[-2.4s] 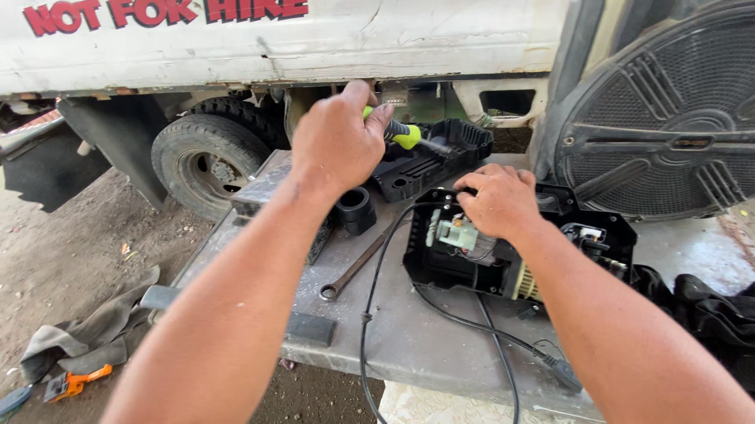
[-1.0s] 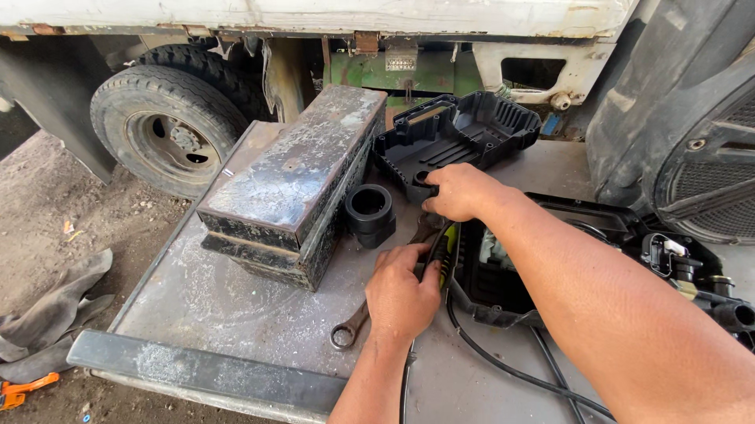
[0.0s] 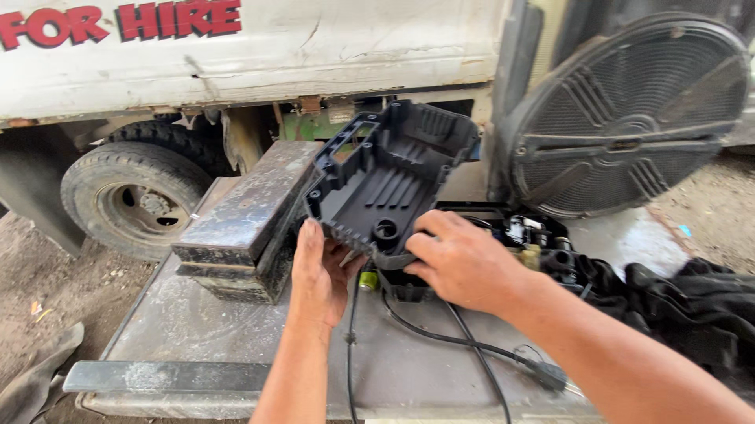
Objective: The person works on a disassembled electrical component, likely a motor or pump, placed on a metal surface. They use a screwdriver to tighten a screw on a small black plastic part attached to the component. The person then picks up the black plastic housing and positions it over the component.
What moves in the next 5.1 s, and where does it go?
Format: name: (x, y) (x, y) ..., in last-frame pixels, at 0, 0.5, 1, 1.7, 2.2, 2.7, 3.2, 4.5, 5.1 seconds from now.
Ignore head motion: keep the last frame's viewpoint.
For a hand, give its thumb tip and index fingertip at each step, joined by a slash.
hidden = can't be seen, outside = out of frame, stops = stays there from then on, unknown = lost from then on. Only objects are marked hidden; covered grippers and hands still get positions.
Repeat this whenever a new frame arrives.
black plastic housing cover: (389, 179) (367, 175) (367, 179) (347, 180) (356, 214) (360, 208) (357, 220) stops
motor and pump assembly: (525, 253) (525, 253) (486, 260) (474, 265) (474, 265) (471, 264) (491, 268) (483, 252) (473, 253)
left hand: (313, 229)/(332, 218) (338, 234)/(350, 217) (336, 238)/(346, 219) (319, 235)/(327, 221) (320, 243)/(309, 244) (355, 233)/(323, 210) (458, 266)/(445, 238) (473, 301)/(469, 274) (460, 298)/(451, 285)
right hand: (412, 272)/(414, 250) (525, 229)/(535, 193) (517, 257)/(523, 236) (486, 334)/(498, 298) (512, 318)/(514, 239) (502, 280)/(518, 245) (503, 254)/(517, 250) (491, 223)/(521, 234) (489, 225)/(518, 233)

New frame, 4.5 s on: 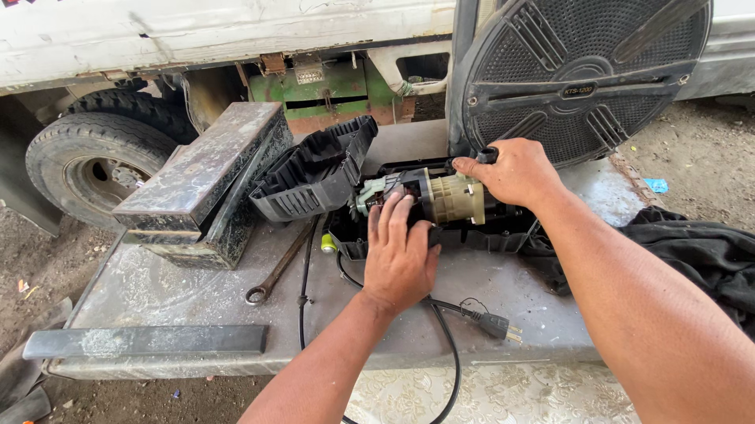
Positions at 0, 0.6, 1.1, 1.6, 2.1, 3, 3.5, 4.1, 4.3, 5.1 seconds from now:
motor and pump assembly: (439, 197) (430, 198) (431, 195) (434, 194) (434, 196) (437, 208) (440, 211) (449, 210) (445, 214) (445, 214)
left hand: (434, 249)/(426, 221) (421, 247)/(411, 234) (416, 246)/(414, 235) (388, 243)/(394, 228) (368, 229)/(366, 218) (375, 238)/(372, 229) (411, 232)/(397, 212) (449, 242)/(432, 177) (446, 244)/(422, 181) (450, 167)/(447, 165)
right hand: (453, 167)/(488, 178) (452, 169)/(485, 177) (443, 162)/(484, 160) (447, 158)/(491, 161) (448, 158)/(491, 153) (464, 186)/(481, 185) (466, 200)/(485, 186) (519, 163)/(502, 173) (507, 163)/(500, 163) (498, 165)/(487, 167)

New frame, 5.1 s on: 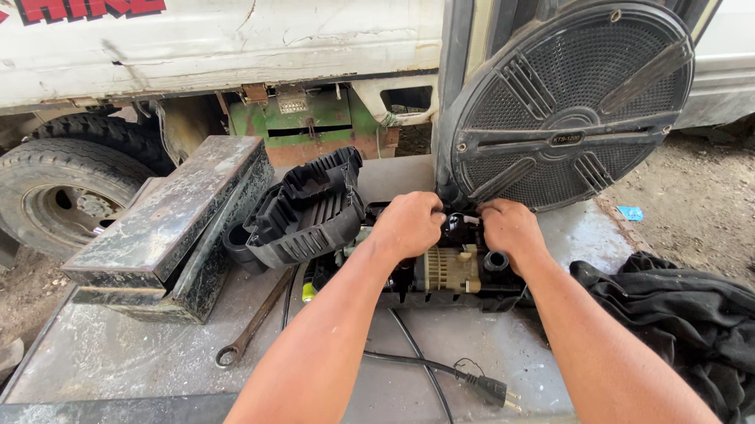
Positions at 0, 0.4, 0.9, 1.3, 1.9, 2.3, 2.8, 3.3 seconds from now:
left hand: (442, 217)/(439, 212) (453, 226)/(451, 224) (451, 229)/(450, 226) (445, 204)/(447, 208) (351, 246)/(348, 184) (341, 232)/(349, 187) (369, 301)/(368, 295) (361, 263)/(358, 251)
right hand: (490, 212)/(479, 212) (505, 218)/(489, 214) (505, 220)/(491, 213) (503, 220)/(489, 215) stops

